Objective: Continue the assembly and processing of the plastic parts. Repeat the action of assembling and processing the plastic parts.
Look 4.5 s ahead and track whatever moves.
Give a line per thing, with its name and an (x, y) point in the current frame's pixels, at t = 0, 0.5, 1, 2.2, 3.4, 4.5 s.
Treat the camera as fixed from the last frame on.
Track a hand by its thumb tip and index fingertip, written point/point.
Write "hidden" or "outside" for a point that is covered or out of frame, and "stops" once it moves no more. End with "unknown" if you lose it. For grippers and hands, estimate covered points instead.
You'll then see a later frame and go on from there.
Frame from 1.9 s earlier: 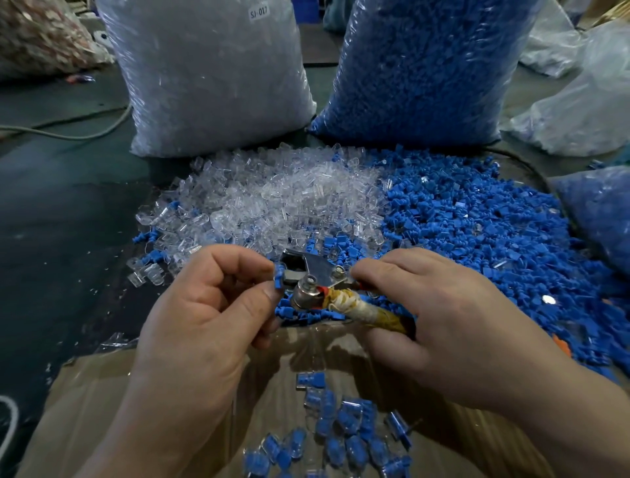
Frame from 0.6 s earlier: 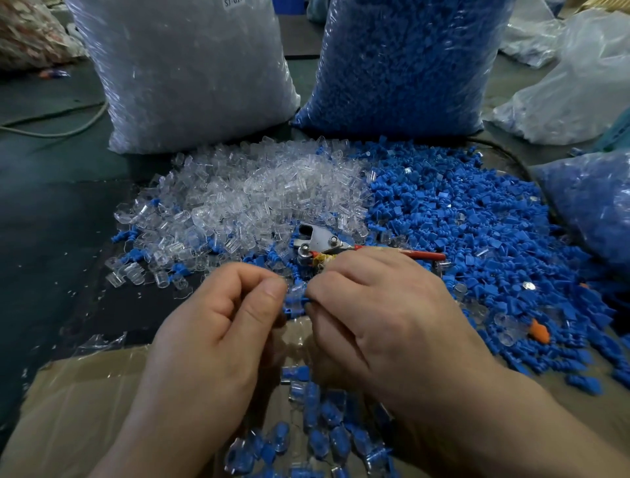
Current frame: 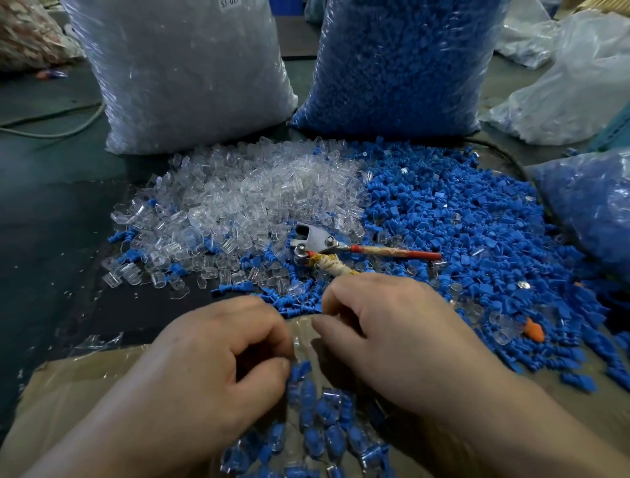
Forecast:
assembled blue and clear plastic part: (298, 373) (282, 378) stops
clear plastic cap: hidden hidden hidden hidden (262, 287) (238, 277)
left hand: (290, 369)/(286, 360) (289, 299)/(294, 275) (286, 307)/(281, 299) (252, 292)/(269, 264) (269, 295)/(259, 266) (263, 281)/(229, 280)
right hand: (305, 310)/(328, 311) (289, 305)/(289, 281) (289, 300)/(296, 300) (299, 302)/(282, 283) (299, 309)/(274, 275) (312, 298)/(308, 294)

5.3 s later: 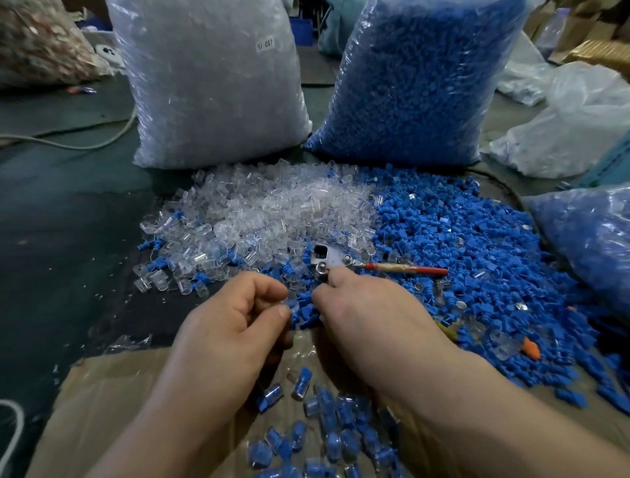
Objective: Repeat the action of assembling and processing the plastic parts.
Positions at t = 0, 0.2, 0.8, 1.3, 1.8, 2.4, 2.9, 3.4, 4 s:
pliers with red and yellow taped handles: (345, 263) (345, 263) (345, 263) (345, 263) (345, 263) (348, 269) (345, 271) (336, 293) (337, 296)
clear plastic cap: (289, 305) (286, 296) (297, 300) (304, 304) (306, 305) (300, 300) (285, 294) (284, 290) (285, 288)
blue plastic insert: hidden hidden (330, 288) (332, 305) (309, 306) (307, 299) (290, 294) (288, 287) (288, 285)
left hand: (284, 310)/(291, 294) (283, 298)/(288, 279) (295, 306)/(303, 285) (296, 304)/(301, 292) (318, 317)/(315, 296) (304, 317)/(303, 293) (284, 305)/(290, 290) (290, 295)/(283, 278) (284, 305)/(286, 280)
right hand: (334, 311)/(323, 310) (327, 306)/(313, 284) (333, 291)/(326, 299) (338, 296)/(316, 294) (315, 303)/(303, 296) (354, 293)/(357, 233) (359, 295)/(357, 256) (354, 321)/(337, 274) (346, 324)/(343, 308)

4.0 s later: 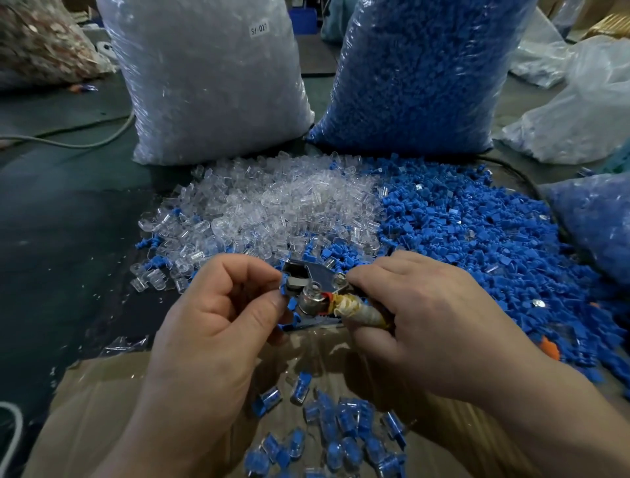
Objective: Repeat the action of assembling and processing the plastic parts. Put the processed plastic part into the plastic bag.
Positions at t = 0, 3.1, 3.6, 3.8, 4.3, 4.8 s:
pliers with red and yellow taped handles: (338, 296) (368, 275) stops

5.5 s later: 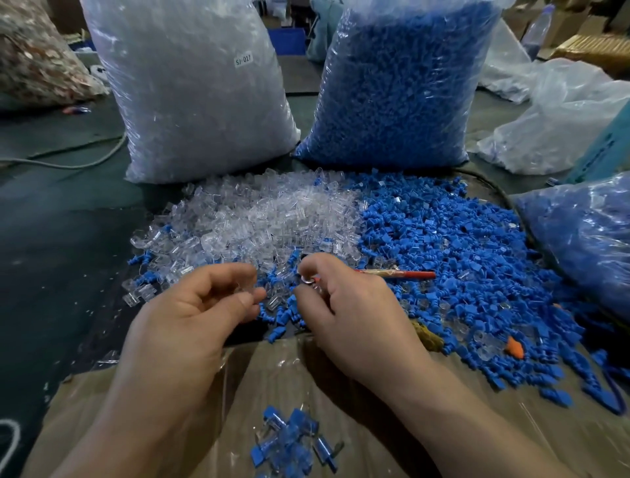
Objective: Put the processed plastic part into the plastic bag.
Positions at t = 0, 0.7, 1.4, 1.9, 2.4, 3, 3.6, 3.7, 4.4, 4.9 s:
pliers with red and yellow taped handles: (364, 273) (364, 273) (364, 273) (364, 273) (364, 273) (364, 273) (326, 277) (330, 278) (297, 299) (303, 311)
clear plastic cap: (246, 286) (238, 305) (256, 307) (266, 304) (268, 304) (270, 310) (261, 304) (260, 303) (254, 304) (256, 309)
left hand: (253, 297)/(255, 270) (237, 302)/(235, 294) (251, 308)/(252, 303) (257, 309)/(263, 306) (259, 309)/(264, 308) (266, 312)/(274, 302) (268, 316)/(263, 304) (268, 320)/(264, 304) (263, 312)/(262, 293) (262, 322)/(261, 300)
right hand: (296, 284)/(298, 287) (265, 331)/(255, 325) (280, 339)/(259, 336) (277, 302)/(268, 302) (271, 310)/(268, 303) (274, 301)/(269, 304) (319, 302)/(314, 244) (347, 303)/(347, 253) (321, 336)/(316, 293) (321, 351)/(305, 294)

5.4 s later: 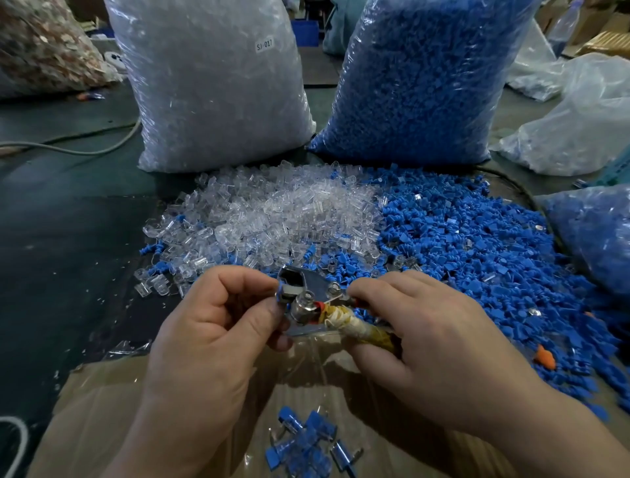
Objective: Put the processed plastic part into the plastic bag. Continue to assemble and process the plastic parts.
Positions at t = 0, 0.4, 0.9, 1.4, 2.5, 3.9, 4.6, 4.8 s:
pliers with red and yellow taped handles: (332, 306) (335, 306) (350, 282) (346, 263) stops
clear plastic cap: (278, 297) (280, 297) (308, 326) (317, 324) hidden hidden hidden hidden
blue plastic insert: (280, 291) (283, 292) (313, 328) (323, 322) (329, 416) stops
clear plastic cap: hidden hidden hidden hidden hidden (285, 310) (281, 298) (279, 293)
left hand: (281, 313)/(284, 291) (280, 309)/(281, 288) (312, 329)/(319, 305) (313, 323)/(323, 330) (279, 324)/(250, 280) (297, 315)/(297, 297) (274, 305)/(283, 296) (288, 314)/(281, 295)
right hand: (350, 346)/(338, 306) (353, 343)/(347, 312) (338, 313)/(352, 289) (332, 331)/(333, 340) (296, 323)/(319, 276) (326, 326)/(320, 301) (295, 309)/(306, 307) (294, 296)/(317, 300)

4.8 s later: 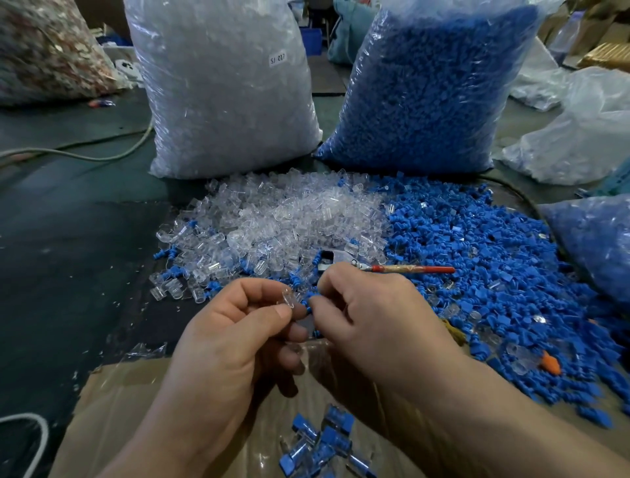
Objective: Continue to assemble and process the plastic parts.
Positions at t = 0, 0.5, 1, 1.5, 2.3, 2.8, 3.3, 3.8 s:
pliers with red and yellow taped handles: (352, 264) (352, 264) (352, 264) (352, 264) (364, 249) (336, 299) (341, 304) (339, 308)
clear plastic cap: (291, 298) (312, 312) (312, 323) (304, 314) (291, 300) (281, 294) (289, 298) (289, 303)
blue plastic insert: (311, 298) (322, 309) (321, 320) (310, 310) (293, 294) (283, 288) (291, 293) (291, 298)
left hand: (300, 318)/(293, 300) (320, 336)/(315, 307) (334, 328)/(325, 308) (321, 334)/(313, 310) (290, 315)/(291, 300) (278, 306)/(279, 288) (287, 316)/(289, 295) (291, 317)/(291, 297)
right hand: (306, 301)/(328, 304) (323, 317)/(332, 315) (325, 320)/(319, 323) (321, 335)/(298, 314) (382, 287)/(382, 250) (367, 335)/(347, 284) (356, 339)/(348, 306) (347, 344)/(342, 306)

